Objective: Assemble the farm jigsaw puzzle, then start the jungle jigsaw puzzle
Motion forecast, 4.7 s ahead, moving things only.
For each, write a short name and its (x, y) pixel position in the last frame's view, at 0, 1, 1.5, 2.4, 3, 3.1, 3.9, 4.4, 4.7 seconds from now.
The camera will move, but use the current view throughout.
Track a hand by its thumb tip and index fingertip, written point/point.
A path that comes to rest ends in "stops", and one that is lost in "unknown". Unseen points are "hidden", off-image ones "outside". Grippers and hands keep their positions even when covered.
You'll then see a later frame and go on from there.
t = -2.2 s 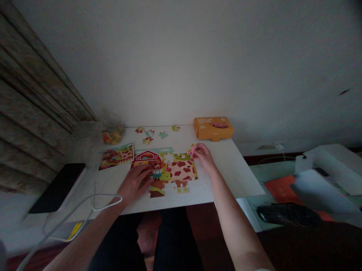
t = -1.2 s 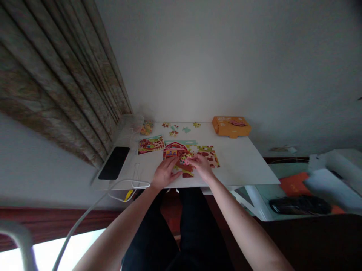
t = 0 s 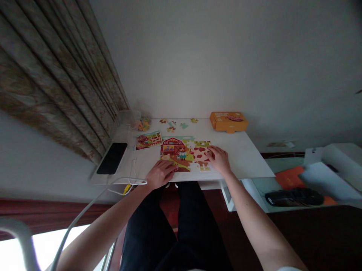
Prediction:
green and brown fence puzzle piece: (171, 129) (171, 129) (168, 130) (168, 130) (189, 141) (194, 150) hidden hidden hidden
right hand: (208, 153)/(207, 149) (195, 145)/(194, 143) (171, 133)/(170, 128) (169, 134)/(170, 130) (188, 140)/(190, 138) (192, 149)/(193, 147) (190, 176)/(188, 166) stops

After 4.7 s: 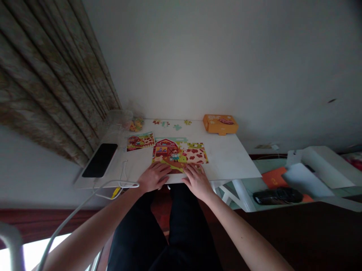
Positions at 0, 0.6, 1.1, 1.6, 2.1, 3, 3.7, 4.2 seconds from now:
light blue sky puzzle piece: (177, 127) (177, 127) (177, 127) (177, 127) (179, 127) (206, 147) (194, 137) (190, 140)
left hand: (167, 177)/(172, 171) (180, 174)/(184, 169) (176, 142)/(178, 139) (180, 129)/(178, 123) (180, 129)/(181, 127) (192, 152)/(193, 146) (188, 157)/(189, 150) (188, 157)/(189, 150)
right hand: (183, 178)/(181, 169) (199, 157)/(198, 153) (198, 159)/(196, 153) (198, 159)/(197, 153) (198, 159)/(197, 153) (209, 149)/(209, 152) (195, 137)/(195, 136) (193, 139)/(191, 137)

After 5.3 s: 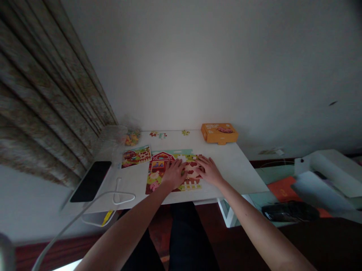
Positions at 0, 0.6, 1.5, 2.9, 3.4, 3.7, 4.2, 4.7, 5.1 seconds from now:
sky and cloud puzzle piece: (162, 135) (162, 135) (184, 148) (197, 150) (197, 152) hidden hidden hidden hidden
left hand: (186, 172)/(187, 164) (168, 142)/(165, 136) (182, 147)/(182, 144) (194, 178)/(195, 168) (194, 178)/(194, 168) (194, 178)/(194, 168) (191, 170)/(190, 166) (158, 139)/(155, 136) (157, 135)/(153, 132)
right hand: (195, 168)/(193, 161) (195, 166)/(195, 161) (198, 162)/(198, 156) (198, 149)/(198, 146) (199, 152)/(197, 150) (194, 159)/(193, 154) stops

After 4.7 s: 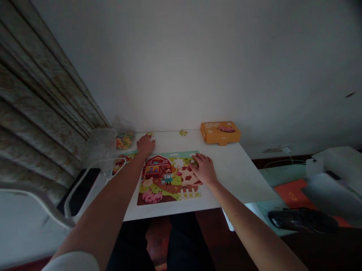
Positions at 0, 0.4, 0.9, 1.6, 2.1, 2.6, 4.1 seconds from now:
brown fence corner puzzle piece: (150, 135) (151, 135) (171, 149) (179, 192) (186, 193) (204, 180) hidden
left hand: (153, 141)/(150, 138) (152, 137)/(148, 134) (169, 150)/(164, 144) (175, 186)/(172, 167) (182, 185)/(183, 171) (178, 189)/(178, 180) (175, 188)/(177, 180)
right hand: (190, 163)/(191, 157) (190, 162)/(191, 157) (190, 163)/(191, 157) (196, 173)/(196, 169) (188, 189)/(187, 181) (209, 180)/(211, 173) (193, 147)/(193, 150)

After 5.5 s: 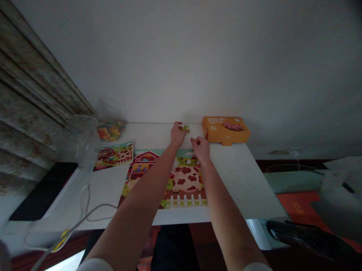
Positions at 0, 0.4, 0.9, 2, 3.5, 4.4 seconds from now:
yellow-green puzzle piece: (185, 129) (176, 148) (168, 157) hidden hidden hidden
left hand: (185, 131)/(182, 123) (175, 149)/(176, 146) (170, 152)/(169, 146) (165, 150)/(166, 149) (149, 191)/(154, 174) (139, 186)/(144, 182)
right hand: (192, 138)/(196, 145) (182, 140)/(183, 141) (172, 161)/(167, 151) (171, 160)/(171, 157) (171, 155)/(175, 145) (160, 175)/(171, 160)

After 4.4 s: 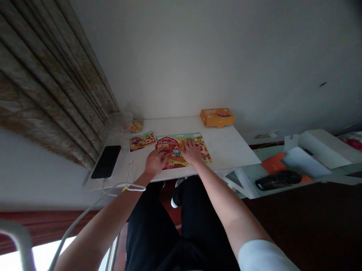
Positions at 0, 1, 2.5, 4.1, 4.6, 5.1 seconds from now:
farm jigsaw puzzle: (182, 151) (209, 148) (219, 147) (186, 149) stops
left hand: (167, 155)/(168, 154) (170, 159)/(171, 154) (169, 159)/(170, 153) (161, 147)/(157, 142) (166, 144)/(165, 143) (169, 141)/(167, 140)
right hand: (178, 148)/(183, 140) (208, 146)/(209, 140) (232, 142)/(234, 136) unknown

